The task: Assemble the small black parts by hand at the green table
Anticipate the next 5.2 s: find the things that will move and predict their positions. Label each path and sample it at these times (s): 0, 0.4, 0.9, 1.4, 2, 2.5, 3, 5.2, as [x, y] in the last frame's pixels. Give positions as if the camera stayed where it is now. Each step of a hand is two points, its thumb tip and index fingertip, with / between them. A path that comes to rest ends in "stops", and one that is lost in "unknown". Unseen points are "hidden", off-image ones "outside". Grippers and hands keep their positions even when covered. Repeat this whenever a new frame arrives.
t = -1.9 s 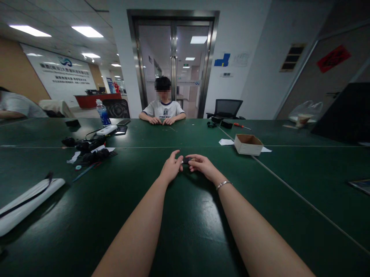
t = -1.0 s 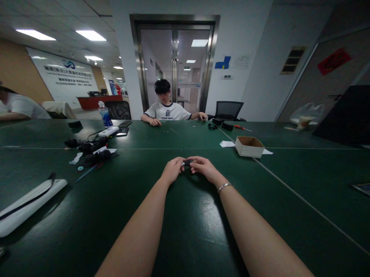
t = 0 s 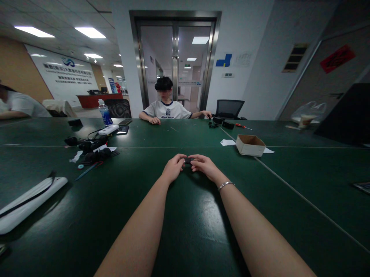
right hand: [190, 163]/[188, 158] [190, 163]/[188, 158] [190, 163]/[188, 158] [190, 163]/[189, 158] [190, 163]/[189, 158] [191, 163]/[189, 157] [185, 170]/[187, 167] unknown

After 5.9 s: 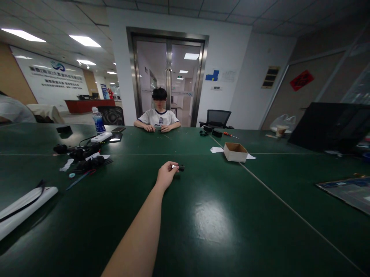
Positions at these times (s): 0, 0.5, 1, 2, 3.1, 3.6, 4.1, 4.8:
left hand: [179, 166]/[177, 164] [177, 164]/[175, 162] [173, 158]/[172, 163] [174, 162]/[175, 159] [176, 159]/[174, 162] [174, 159]/[174, 164] [174, 159]/[174, 165] [176, 162]/[175, 163]

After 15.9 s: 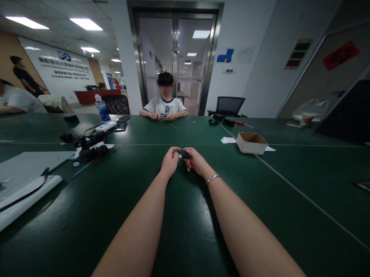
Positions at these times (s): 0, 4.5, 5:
small black part with metal tip: [184, 155] [188, 160] [189, 161]
right hand: [185, 150]/[182, 149] [182, 166]/[184, 152] [184, 166]/[182, 156]

